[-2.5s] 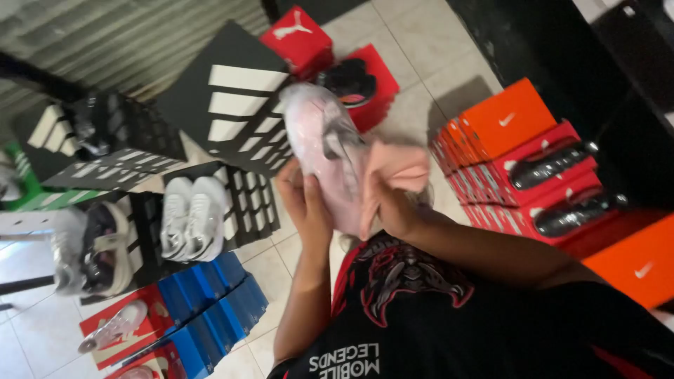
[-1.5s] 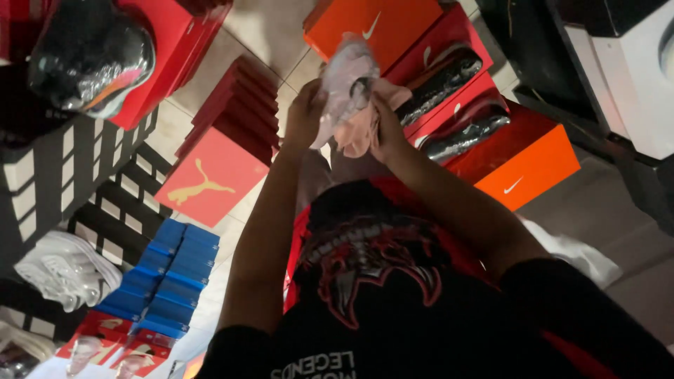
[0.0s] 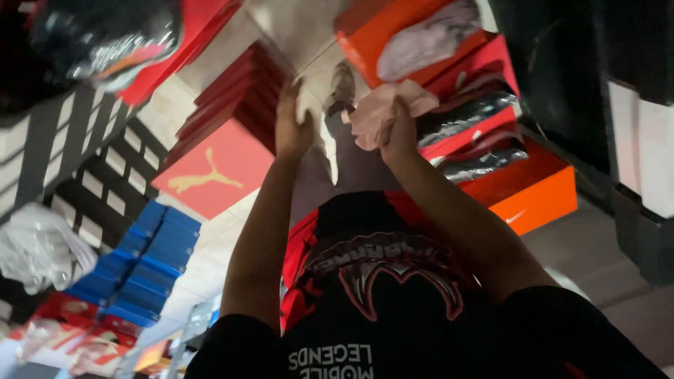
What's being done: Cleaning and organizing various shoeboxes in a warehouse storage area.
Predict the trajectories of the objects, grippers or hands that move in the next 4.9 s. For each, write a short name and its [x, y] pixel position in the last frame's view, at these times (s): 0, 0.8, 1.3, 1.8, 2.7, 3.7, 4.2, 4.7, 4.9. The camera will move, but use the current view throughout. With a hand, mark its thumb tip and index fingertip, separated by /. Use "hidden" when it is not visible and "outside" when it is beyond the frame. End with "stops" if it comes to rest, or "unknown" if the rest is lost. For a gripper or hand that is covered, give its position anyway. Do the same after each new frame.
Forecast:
pink cleaning cloth: [385, 109] [288, 142] [205, 173] [250, 147] [191, 128] [227, 95] [206, 146] [205, 166] [182, 162]
left hand: [309, 113]/[302, 78] [214, 184]/[213, 181] [189, 196]/[191, 188] [182, 196]/[189, 184] [187, 185]/[196, 181] [183, 180]/[189, 172] [175, 198]/[169, 194] [214, 157]/[192, 154] [164, 158]/[163, 163]
right hand: [403, 96]/[399, 116] [280, 146]/[282, 120] [196, 179]/[200, 182] [253, 177]/[230, 167] [199, 148]/[219, 137] [234, 121]/[254, 100] [240, 180]/[208, 176] [249, 148]/[214, 116] [254, 154]/[207, 121]

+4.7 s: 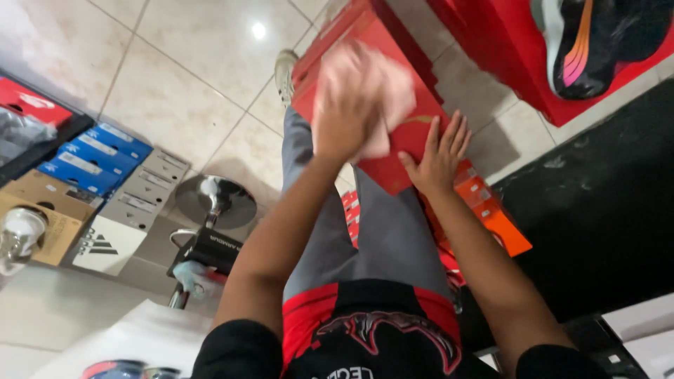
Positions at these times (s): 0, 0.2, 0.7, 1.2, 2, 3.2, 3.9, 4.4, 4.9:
pink cleaning cloth: [363, 95] [373, 71] [322, 114] [361, 88] [312, 90] [311, 148] [246, 166] [408, 179] [434, 172]
left hand: [381, 111]/[385, 85] [375, 39]/[359, 28] [300, 89]/[301, 87] [356, 43]/[344, 50] [315, 99]/[316, 87] [296, 145]/[303, 141] [238, 166]/[224, 155] [377, 127]/[387, 104] [385, 101]/[398, 77]
right hand: [400, 154]/[435, 119] [390, 156]/[436, 117] [384, 158]/[431, 112] [382, 158]/[431, 112] [387, 163]/[443, 120] [398, 153]/[431, 109] [419, 163]/[437, 140] [392, 176]/[397, 161] [433, 182]/[428, 164]

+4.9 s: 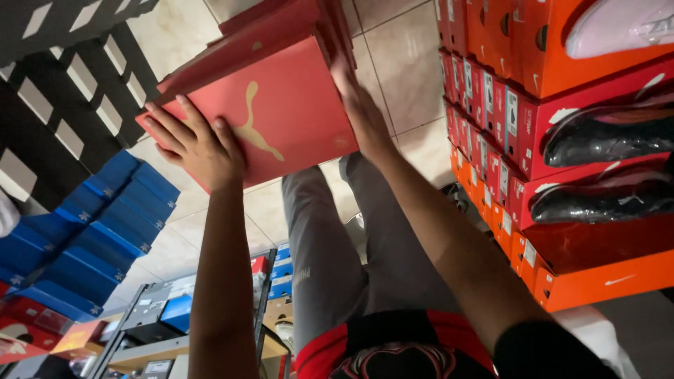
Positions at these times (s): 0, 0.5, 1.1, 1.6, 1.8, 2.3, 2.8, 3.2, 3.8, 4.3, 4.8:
pink cleaning cloth: [341, 72] [338, 56] [244, 89] [301, 133] [359, 164] [351, 145] [303, 88] [252, 27] [230, 42] [313, 45] [297, 26]
red Puma shoebox with gold logo: [253, 114] [253, 114] [253, 114] [253, 114] [253, 114] [293, 150] [268, 132] [245, 123] [236, 122] stops
left hand: [218, 116]/[182, 98] [221, 117]/[182, 98] [111, 157]/[137, 111] [220, 120]/[201, 89] [228, 108]/[199, 76] [126, 176]/[177, 105] [100, 99]/[100, 48] [74, 124]/[86, 75] [65, 121]/[65, 70] [65, 117]/[71, 68] [58, 113]/[69, 63]
right hand: [344, 96]/[334, 67] [342, 76]/[331, 46] [203, 152]/[177, 128] [260, 181]/[245, 167] [351, 158]/[383, 140] [330, 160]/[379, 138] unknown

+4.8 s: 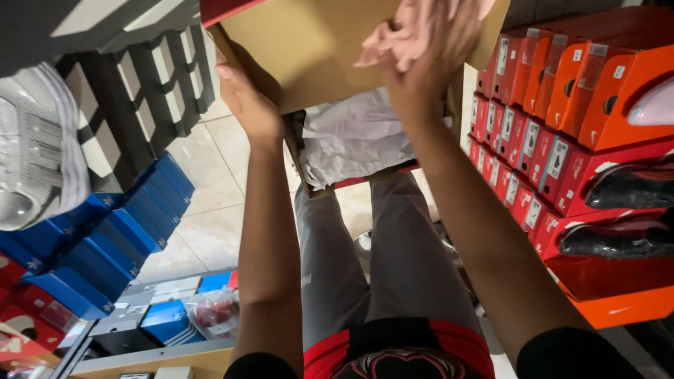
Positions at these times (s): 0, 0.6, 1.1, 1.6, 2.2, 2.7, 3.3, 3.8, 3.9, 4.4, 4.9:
pink cleaning cloth: [413, 32] [436, 50] [343, 152] [444, 154] [404, 100] [355, 126] [336, 134] [463, 118] [459, 122] outside [670, 89]
red Puma shoebox with gold logo: [358, 103] [364, 100] [370, 93] [364, 105] [364, 105] [364, 105] [364, 105] [364, 126] [364, 128] [594, 85] [566, 70]
left hand: [221, 69]/[224, 30] [229, 78]/[235, 35] [203, 122]/[252, 90] [271, 114]/[251, 96] [280, 123]/[260, 101] [283, 122]/[261, 102] [283, 123]/[259, 103] [276, 148]/[275, 149] [272, 159]/[275, 167] [473, 152]/[415, 154] [542, 91]/[481, 64]
right hand: [379, 49]/outside [391, 77]/[410, 52] [365, 161]/[350, 131] [440, 199]/[456, 169] [376, 134]/[377, 104] [339, 164]/[339, 136] [325, 173]/[317, 153] [439, 132]/[455, 82] [445, 143]/[442, 123] outside [610, 105]/[622, 104]

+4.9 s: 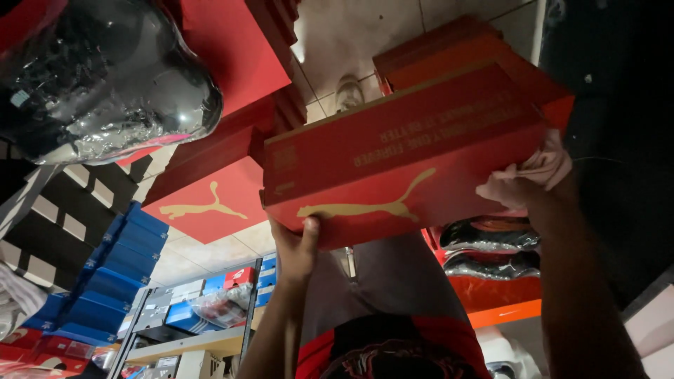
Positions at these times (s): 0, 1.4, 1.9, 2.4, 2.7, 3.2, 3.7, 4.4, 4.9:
pink cleaning cloth: [530, 172] hidden hidden outside outside [370, 80] [258, 151] [209, 152] [250, 126]
red Puma shoebox with gold logo: [400, 168] outside outside [257, 69] stops
left hand: [315, 220]/[278, 190] outside outside [396, 12]/[384, 2] [398, 79]/[402, 71] [190, 158]/[196, 151] [188, 179]/[188, 170] [179, 176]/[189, 162] [168, 174]/[172, 159]

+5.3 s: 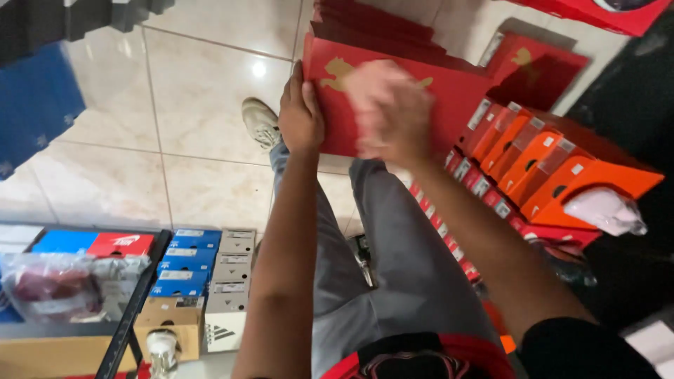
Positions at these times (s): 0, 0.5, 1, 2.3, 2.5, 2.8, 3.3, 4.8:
pink cleaning cloth: [381, 100] [304, 32] [362, 42] [440, 93] [348, 78] [459, 114] [429, 129] [460, 134]
left hand: [307, 83]/[297, 64] [319, 86]/[293, 68] [316, 94]/[291, 78] [315, 90]/[309, 66] [318, 92]/[314, 71] [322, 91]/[316, 69] [344, 100]/[324, 73] [371, 101]/[348, 82]
right hand: [365, 124]/[375, 91] [298, 35]/[326, 55] [351, 45]/[360, 48] [388, 119]/[419, 92] [322, 136]/[337, 92] [418, 136]/[442, 109] [401, 144]/[411, 136] [456, 132]/[448, 135]

